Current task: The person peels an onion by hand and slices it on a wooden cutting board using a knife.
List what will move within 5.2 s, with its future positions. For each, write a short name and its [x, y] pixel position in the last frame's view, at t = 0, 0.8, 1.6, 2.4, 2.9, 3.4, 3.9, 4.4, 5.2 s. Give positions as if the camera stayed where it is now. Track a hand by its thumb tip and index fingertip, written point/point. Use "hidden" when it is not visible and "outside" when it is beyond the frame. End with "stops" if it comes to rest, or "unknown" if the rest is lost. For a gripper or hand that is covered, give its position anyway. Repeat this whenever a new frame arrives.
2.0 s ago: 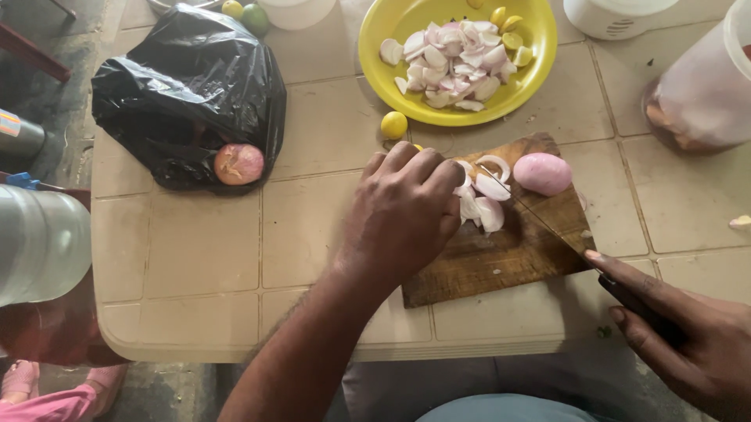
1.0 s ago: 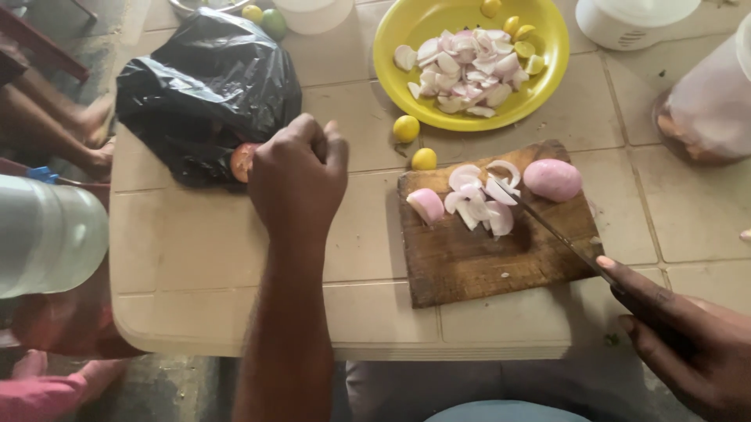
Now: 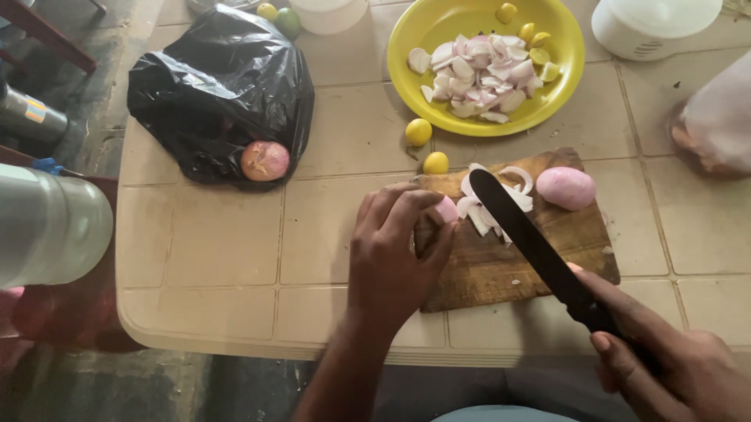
black kitchen knife: [557, 274] [535, 279] [527, 277] [550, 311] [539, 282] [553, 279] [580, 238] [602, 251] [601, 252]
left hand: [452, 224]/[436, 196] [449, 223]/[437, 200] [451, 221]/[439, 200] [452, 222]/[440, 199] [451, 227]/[435, 203] [451, 226]/[435, 204] [467, 234]/[432, 188] [441, 168]/[437, 168] [513, 240]/[518, 206]
right hand: [597, 342]/[588, 277] [581, 348]/[564, 277] [566, 342]/[555, 268] [603, 375]/[580, 309] [588, 351]/[571, 277] [594, 344]/[581, 273] [607, 303]/[597, 243] [636, 316]/[625, 266] [632, 321]/[626, 265]

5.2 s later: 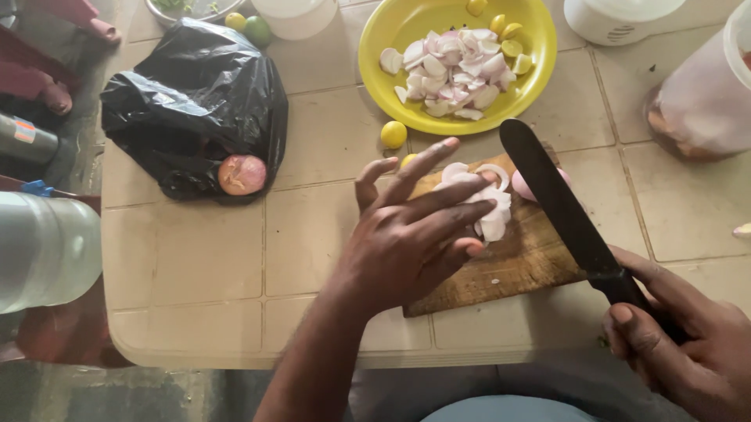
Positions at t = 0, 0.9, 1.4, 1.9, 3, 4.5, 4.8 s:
black kitchen knife: [586, 244] [508, 274] [507, 271] [480, 251] [548, 288] [510, 273] [488, 264]
left hand: [486, 244]/[491, 208] [426, 235]/[418, 211] [421, 238]/[418, 222] [428, 239]/[423, 228] [415, 248]/[418, 225] [425, 226]/[402, 223] [428, 231]/[403, 224]
right hand: [619, 312]/[611, 255] [551, 338]/[537, 271] [553, 333]/[537, 264] [517, 313]/[497, 242] [597, 343]/[582, 288] [556, 334]/[542, 272] [533, 332]/[514, 261]

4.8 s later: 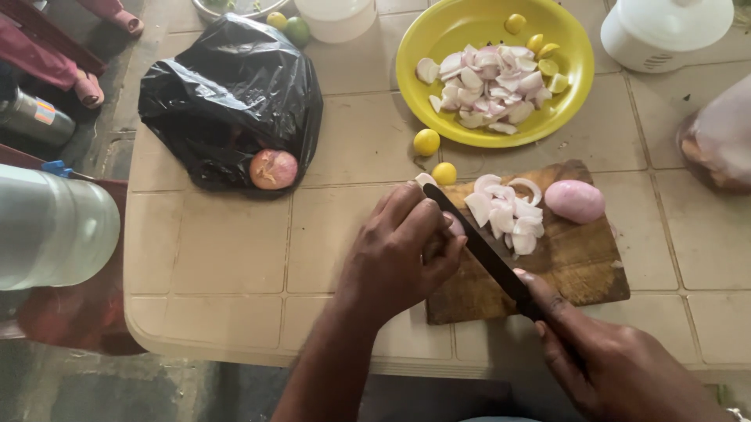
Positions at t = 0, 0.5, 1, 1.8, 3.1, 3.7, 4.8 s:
black kitchen knife: [507, 279] [563, 322] [561, 308] [536, 293] [526, 279] [587, 295] [506, 269]
cut piece of peeled red onion: [453, 226] [455, 231] [456, 233] [457, 232] [461, 235] [464, 232] [463, 238]
left hand: [457, 239]/[434, 230] [457, 237]/[436, 235] [458, 235]/[436, 235] [459, 241]/[440, 234] [465, 242]/[446, 236] [465, 243]/[448, 241] [461, 244]/[444, 249]
right hand: [550, 351]/[534, 278] [614, 379]/[593, 321] [608, 370]/[594, 308] [587, 361]/[571, 295] [571, 344]/[550, 267] [650, 357]/[626, 298] [546, 328]/[525, 258]

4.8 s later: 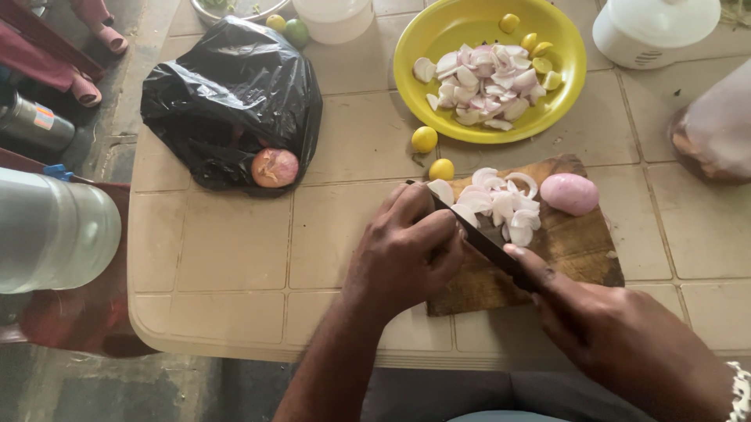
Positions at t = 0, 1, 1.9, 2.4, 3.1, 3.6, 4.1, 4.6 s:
black kitchen knife: [502, 260] [581, 276] [528, 266] [495, 243] [502, 253] [547, 290] [619, 275] [583, 270]
left hand: [457, 234]/[441, 240] [445, 234]/[435, 229] [449, 234]/[441, 229] [448, 227]/[442, 222] [458, 235]/[459, 216] [457, 231]/[456, 219] [452, 231]/[451, 223] [452, 250]/[464, 230]
right hand: [542, 318]/[521, 250] [643, 332]/[615, 275] [577, 327]/[554, 259] [535, 296]/[510, 228] [538, 305]/[516, 239] [591, 349]/[571, 279] [665, 334]/[643, 287] [639, 330]/[620, 276]

